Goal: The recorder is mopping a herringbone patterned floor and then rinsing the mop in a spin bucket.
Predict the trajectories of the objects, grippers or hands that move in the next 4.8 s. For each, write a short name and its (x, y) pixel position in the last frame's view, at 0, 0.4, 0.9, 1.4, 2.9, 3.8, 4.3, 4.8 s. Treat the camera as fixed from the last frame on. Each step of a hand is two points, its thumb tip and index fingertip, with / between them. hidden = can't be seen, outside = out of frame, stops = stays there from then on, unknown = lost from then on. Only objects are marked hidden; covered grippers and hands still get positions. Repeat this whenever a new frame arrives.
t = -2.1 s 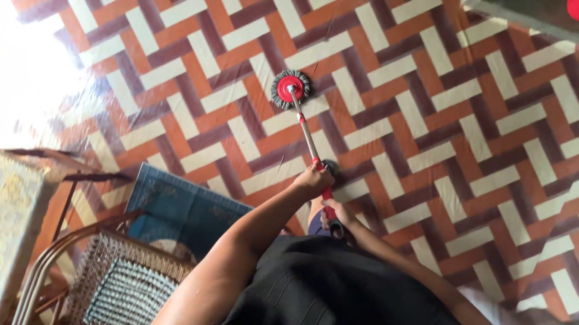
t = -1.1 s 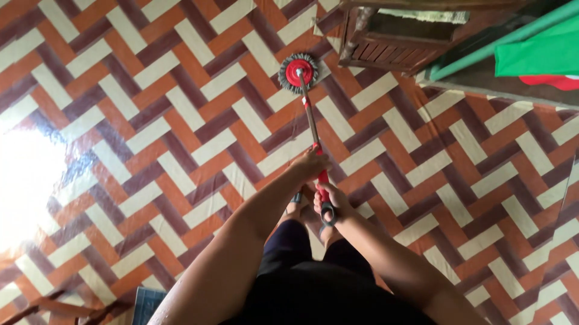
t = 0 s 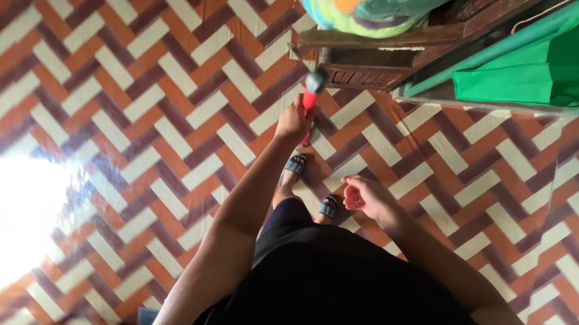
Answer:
red-handled spin mop: (308, 119) (300, 79) (431, 157) (509, 204) outside outside outside outside
left hand: (317, 107)/(303, 101) (310, 70)/(306, 58) (435, 156)/(442, 150) (476, 166)/(469, 166) outside/(561, 74) (528, 124)/(514, 125) (536, 102)/(525, 102) (555, 92)/(542, 96)
right hand: (352, 178)/(345, 181) (319, 153)/(316, 153) (371, 142)/(374, 140) (520, 182)/(517, 180) outside outside outside outside

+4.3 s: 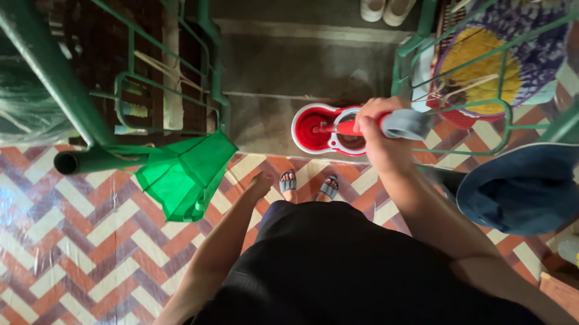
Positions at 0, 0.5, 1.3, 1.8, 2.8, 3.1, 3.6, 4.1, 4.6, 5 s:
red-handled spin mop: (351, 127) (342, 126) (342, 122) (344, 137) (335, 121) (332, 121) (334, 131) (328, 136) (362, 122) (340, 140)
left hand: (272, 179)/(271, 176) (281, 172)/(280, 172) (280, 180)/(281, 179) (284, 178)/(284, 177) (276, 171)/(275, 171) (268, 170)/(268, 172) (273, 168)/(271, 167) (328, 143)/(330, 125) (376, 129)/(379, 111) (352, 142)/(354, 135)
right hand: (359, 118)/(372, 118) (345, 122)/(352, 124) (344, 112)/(348, 115) (352, 133)/(354, 134) (335, 106)/(344, 110) (329, 108)/(336, 112) (333, 129)/(338, 128) (316, 149)/(325, 137) (345, 122)/(352, 111) (332, 136)/(327, 127)

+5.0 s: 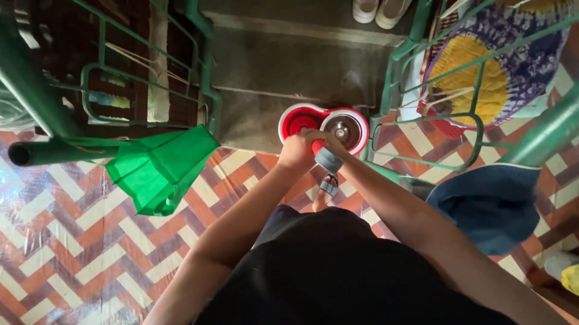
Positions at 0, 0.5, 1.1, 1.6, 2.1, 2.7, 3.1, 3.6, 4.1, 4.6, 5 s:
red-handled spin mop: (315, 144) (313, 139) (310, 123) (320, 154) (320, 140) (317, 124) (318, 130) (340, 129) (402, 146) (433, 152) (410, 151)
left hand: (323, 149)/(325, 141) (319, 138)/(321, 134) (320, 130)/(317, 119) (325, 152)/(330, 144) (328, 144)/(332, 140) (327, 132)/(329, 127) (320, 150)/(316, 125) (283, 170)/(280, 163) (302, 171)/(299, 164) (321, 176)/(319, 168) (318, 181)/(317, 175)
right hand: (310, 140)/(306, 131) (322, 156)/(324, 139) (345, 173)/(345, 167) (306, 158)/(316, 157) (312, 142)/(321, 143) (326, 132)/(336, 113) (310, 126)/(313, 129) (320, 131)/(324, 128) (384, 141)/(394, 139) (419, 147)/(427, 146) (384, 148)/(393, 144)

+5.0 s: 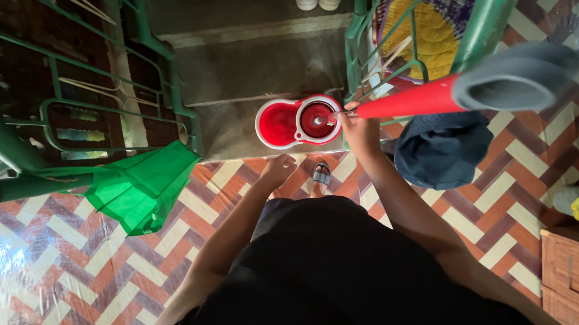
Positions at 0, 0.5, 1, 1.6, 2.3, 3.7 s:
red-handled spin mop: (364, 110) (339, 111) (329, 108) (330, 111) stops
left hand: (295, 166)/(293, 161) (284, 169)/(281, 163) (280, 175)/(278, 171) (281, 175)/(279, 173) (282, 166)/(279, 162) (302, 151)/(304, 149)
right hand: (339, 114)/(347, 108) (359, 85)/(373, 91) (336, 90)/(340, 92) (329, 96)/(334, 98) (338, 107)/(344, 106) (331, 120)/(335, 114)

